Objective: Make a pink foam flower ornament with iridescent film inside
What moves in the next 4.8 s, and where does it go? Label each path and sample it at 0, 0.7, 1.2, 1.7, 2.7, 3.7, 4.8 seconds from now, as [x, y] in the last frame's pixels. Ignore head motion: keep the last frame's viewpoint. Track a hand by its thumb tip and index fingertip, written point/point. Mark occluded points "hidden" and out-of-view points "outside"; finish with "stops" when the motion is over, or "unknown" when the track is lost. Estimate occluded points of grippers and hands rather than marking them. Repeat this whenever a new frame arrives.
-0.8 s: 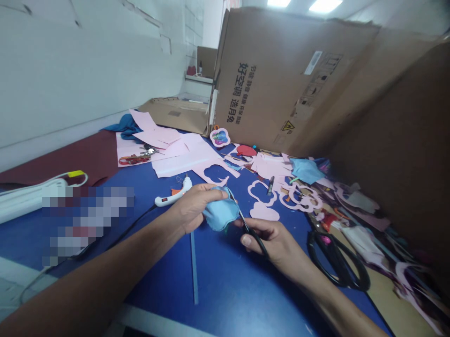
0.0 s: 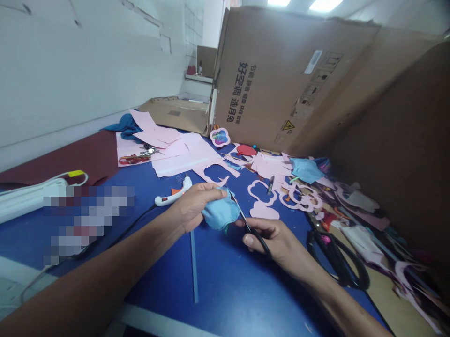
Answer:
iridescent film flower with blue backing: [220, 212] [219, 212] [218, 214] [218, 216] [218, 218] [217, 227] [223, 219]
small dark-handled scissors: [249, 227] [249, 228] [250, 229] [250, 230] [251, 231] [252, 234] [256, 217]
left hand: [232, 193]/[229, 196] [232, 195]/[227, 199] [232, 199]/[230, 201] [231, 199]/[229, 201] [231, 204]/[228, 204] [232, 215]/[233, 213] [237, 203]/[231, 209]
right hand: [239, 238]/[232, 229] [241, 241]/[234, 230] [243, 242]/[234, 231] [243, 241]/[233, 232] [246, 245]/[236, 233] [245, 249]/[235, 234] [247, 225]/[242, 218]

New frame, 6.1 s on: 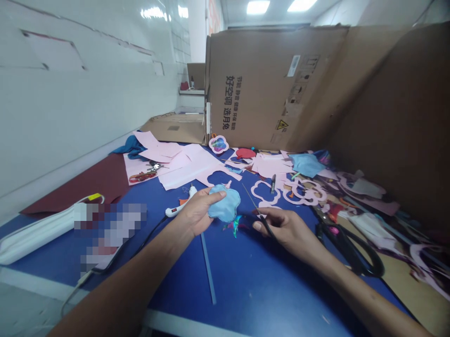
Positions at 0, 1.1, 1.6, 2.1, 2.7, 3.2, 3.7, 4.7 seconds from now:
iridescent film flower with blue backing: [224, 203] [219, 193] [213, 190] [212, 190] [218, 191] [235, 198] [220, 230] [254, 208]
small dark-handled scissors: [259, 215] [262, 220] [314, 193] [320, 199] [322, 203] [325, 207] stops
left hand: [230, 194]/[225, 196] [218, 181]/[218, 183] [211, 179]/[212, 177] [211, 180]/[211, 178] [216, 179]/[219, 178] [235, 187]/[239, 186] [212, 243]/[211, 221] [258, 202]/[247, 204]
right hand: [252, 223]/[251, 216] [251, 225]/[250, 212] [305, 197]/[306, 193] [317, 204]/[315, 202] [311, 196]/[304, 192] [243, 205]/[245, 201] [229, 241]/[229, 224] [262, 193]/[261, 194]

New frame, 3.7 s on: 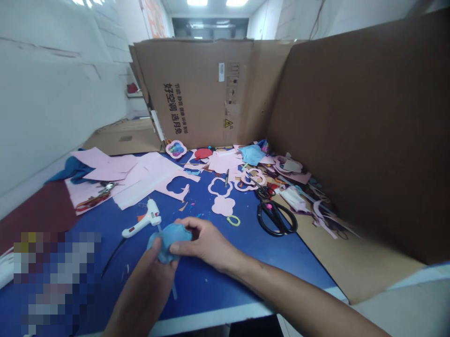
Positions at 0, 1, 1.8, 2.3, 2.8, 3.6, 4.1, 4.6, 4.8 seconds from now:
iridescent film flower with blue backing: [171, 241] [204, 210] [193, 204] [175, 191] [179, 193] [194, 205] [187, 195] [192, 199] [205, 192]
large pink foam flower base: hidden hidden [215, 164] [222, 162] [226, 155] [199, 188] [187, 181] [187, 183] [184, 187]
left hand: [170, 253]/[166, 233] [205, 205]/[200, 207] [193, 195]/[191, 198] [172, 186]/[171, 190] [174, 186]/[176, 189] [192, 195]/[197, 196] [182, 189]/[185, 189] [185, 191]/[190, 189] [183, 191]/[186, 188]
right hand: [169, 251]/[177, 233] [207, 196]/[210, 195] [219, 187]/[221, 186] [223, 169]/[231, 160] [224, 153]/[228, 151] [199, 194]/[208, 192] [193, 202]/[201, 201] [195, 202]/[202, 203] [205, 193]/[210, 194]

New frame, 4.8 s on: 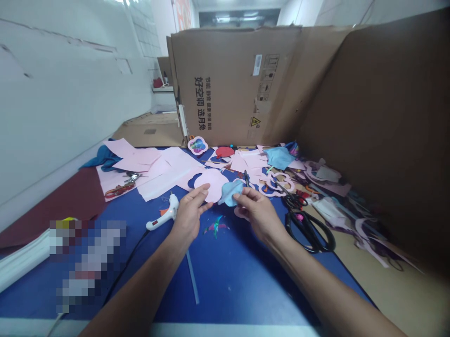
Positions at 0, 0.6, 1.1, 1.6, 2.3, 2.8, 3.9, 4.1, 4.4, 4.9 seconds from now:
iridescent film flower with blue backing: [231, 193] [219, 195] [227, 202] [232, 204] [232, 205] [232, 204] [231, 208] stops
large pink foam flower base: [210, 184] [222, 185] [228, 193] [230, 200] [230, 201] [230, 201] [230, 208] stops
left hand: [209, 189]/[210, 186] [218, 192]/[220, 196] [225, 199]/[226, 205] [228, 202]/[224, 201] [229, 198]/[230, 199] [237, 208]/[232, 201] [236, 207]/[229, 211] [236, 206]/[232, 208] [231, 202]/[229, 206] [237, 212]/[231, 210]
right hand: [233, 194]/[236, 195] [227, 207]/[218, 195] [231, 195]/[235, 192] [233, 194]/[238, 198] [235, 191]/[240, 195] [235, 190]/[240, 195] [232, 193]/[236, 194] [232, 194]/[235, 197] stops

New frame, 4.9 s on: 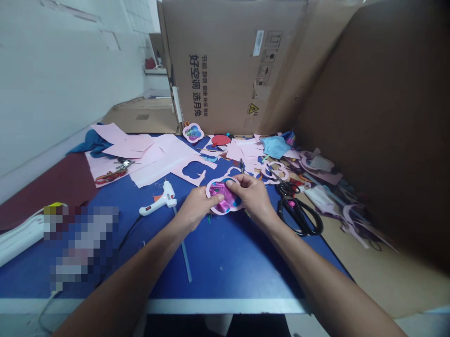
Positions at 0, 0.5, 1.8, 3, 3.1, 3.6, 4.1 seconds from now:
iridescent film flower with blue backing: [224, 197] [226, 193] [207, 178] [204, 176] stops
large pink foam flower base: [223, 196] [224, 191] [207, 179] [204, 178] stops
small pink foam flower: hidden hidden hidden [238, 180] [238, 180] [238, 173] [237, 195]
left hand: [230, 197]/[225, 197] [233, 198]/[229, 198] [207, 174]/[205, 176] [202, 173]/[202, 174] stops

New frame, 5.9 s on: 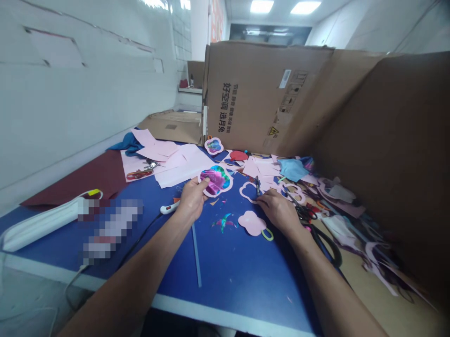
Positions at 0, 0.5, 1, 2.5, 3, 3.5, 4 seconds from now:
iridescent film flower with blue backing: [216, 180] [215, 179] [216, 181] [217, 183] [217, 183] [217, 184] [223, 189]
large pink foam flower base: [216, 181] [215, 180] [216, 182] [217, 184] [217, 184] [217, 185] [223, 190]
dark pen: [258, 184] [258, 184] [256, 180] [266, 176] [266, 176] hidden hidden
left hand: [213, 176]/[211, 177] [213, 177]/[213, 177] [217, 179]/[213, 180] [216, 180]/[214, 181] [216, 180]/[214, 182] [218, 181]/[214, 184] [222, 186]/[220, 187]
right hand: [258, 199]/[255, 201] [256, 201]/[253, 199] [258, 189]/[258, 185] [262, 197]/[257, 198] [260, 190]/[255, 190] [252, 182]/[249, 180] [253, 179]/[249, 176]

